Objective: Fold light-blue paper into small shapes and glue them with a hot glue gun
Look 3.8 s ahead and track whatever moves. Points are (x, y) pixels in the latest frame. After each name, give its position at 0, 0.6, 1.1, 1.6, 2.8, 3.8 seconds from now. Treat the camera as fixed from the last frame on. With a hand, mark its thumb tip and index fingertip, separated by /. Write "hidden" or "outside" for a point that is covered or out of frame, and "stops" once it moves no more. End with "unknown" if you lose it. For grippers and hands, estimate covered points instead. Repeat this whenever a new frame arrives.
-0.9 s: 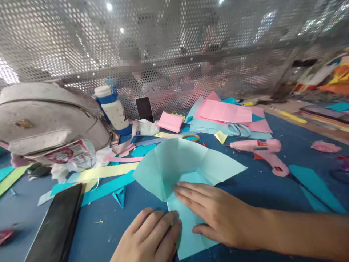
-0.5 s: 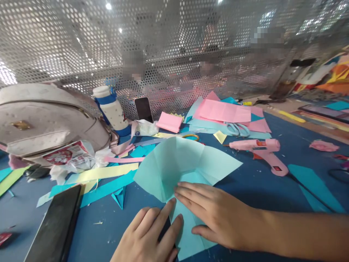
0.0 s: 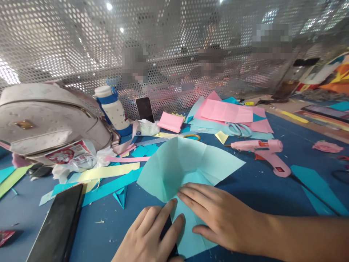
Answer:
light-blue folded paper: (185, 183) (186, 185) (186, 182) (188, 184) (186, 184) (188, 193)
left hand: outside/(183, 216) outside/(183, 218) (182, 258)/(183, 226) (177, 252)/(182, 229) (175, 253)/(185, 230) outside/(191, 235)
right hand: (190, 231)/(178, 198) (187, 226)/(177, 198) (176, 204)/(174, 201) (182, 216)/(174, 208) (185, 212)/(181, 209) (213, 255)/(190, 216)

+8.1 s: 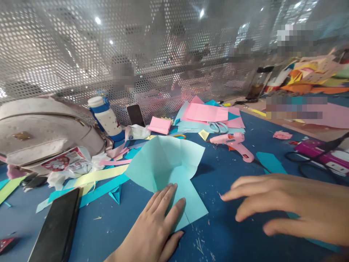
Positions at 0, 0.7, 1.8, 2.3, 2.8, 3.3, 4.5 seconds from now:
left hand: (178, 228)/(186, 200) (177, 229)/(184, 200) (182, 226)/(179, 191) (182, 226)/(175, 199) (184, 219)/(176, 193) (185, 223)/(177, 192) (172, 197)/(174, 190)
right hand: (257, 202)/(236, 192) (190, 206)/(182, 184) (185, 206)/(175, 187) (192, 197)/(175, 186) (186, 200)/(173, 186) (188, 204)/(174, 189) (184, 198)/(173, 182)

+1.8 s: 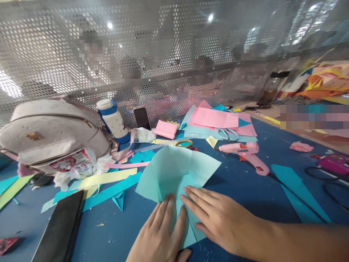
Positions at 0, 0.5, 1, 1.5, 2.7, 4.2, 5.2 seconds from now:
left hand: (189, 246)/(186, 205) (190, 245)/(182, 213) (191, 238)/(182, 206) (193, 244)/(183, 205) (178, 211)/(180, 202) (185, 241)/(184, 210) (181, 242)/(185, 214)
right hand: (193, 223)/(181, 199) (201, 213)/(181, 199) (194, 216)/(179, 199) (195, 220)/(180, 201) (192, 213)/(180, 194) (194, 222)/(180, 203) (197, 226)/(183, 207)

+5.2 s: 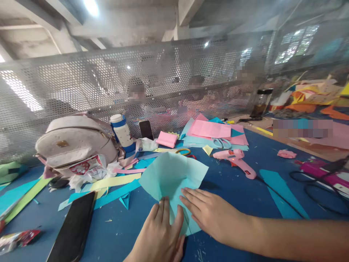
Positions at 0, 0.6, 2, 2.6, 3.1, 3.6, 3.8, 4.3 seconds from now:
light-blue folded paper: (176, 187) (175, 187) (175, 185) (176, 188) (175, 189) (181, 189) (184, 190) (179, 187)
left hand: (178, 232)/(181, 207) (185, 235)/(184, 203) (176, 221)/(184, 208) (170, 217)/(182, 214) (148, 196)/(151, 198) (161, 197)/(161, 184) (164, 204)/(162, 190) (167, 214)/(165, 204)
right hand: (191, 217)/(180, 202) (191, 213)/(179, 199) (195, 213)/(183, 202) (195, 212)/(183, 201) (195, 213)/(181, 201) (182, 218)/(170, 198) (177, 228)/(166, 208) (179, 217)/(168, 205)

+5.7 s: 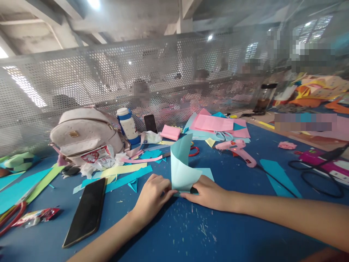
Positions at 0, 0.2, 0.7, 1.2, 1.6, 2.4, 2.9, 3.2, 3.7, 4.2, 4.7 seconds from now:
left hand: (177, 189)/(169, 194) (177, 189)/(168, 195) (182, 197)/(174, 195) (179, 193)/(174, 196) (175, 188)/(169, 196) (176, 188)/(168, 194) (171, 186)/(170, 193) (171, 187)/(170, 193) (170, 185)/(168, 193) (169, 183)/(166, 192) (169, 182)/(165, 192)
right hand: (181, 195)/(181, 192) (181, 192)/(180, 191) (179, 184)/(184, 192) (183, 195)/(178, 188) (181, 195)/(185, 191) (179, 188)/(183, 191) (171, 187)/(179, 191) (172, 187)/(179, 191) (172, 185)/(173, 188) (173, 186)/(172, 186) (173, 186)/(176, 188)

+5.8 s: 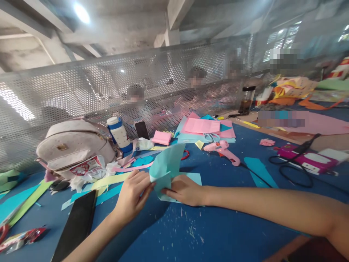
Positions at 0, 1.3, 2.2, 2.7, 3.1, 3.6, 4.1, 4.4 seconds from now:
light-blue folded paper: (168, 175) (168, 175) (168, 177) (161, 178) (162, 179) (163, 182) (161, 181) (161, 179)
left hand: (152, 182)/(151, 192) (153, 173)/(149, 182) (155, 172)/(153, 173) (138, 160)/(141, 161) (142, 163)/(146, 161) (144, 163)/(150, 159) (130, 163)/(131, 154) (173, 203)/(177, 193)
right hand: (162, 191)/(167, 196) (163, 192)/(174, 197) (166, 186)/(173, 190) (174, 155)/(181, 150) (169, 167)/(171, 166) (170, 184)/(174, 173) (168, 178)/(169, 169) (168, 182)/(170, 170)

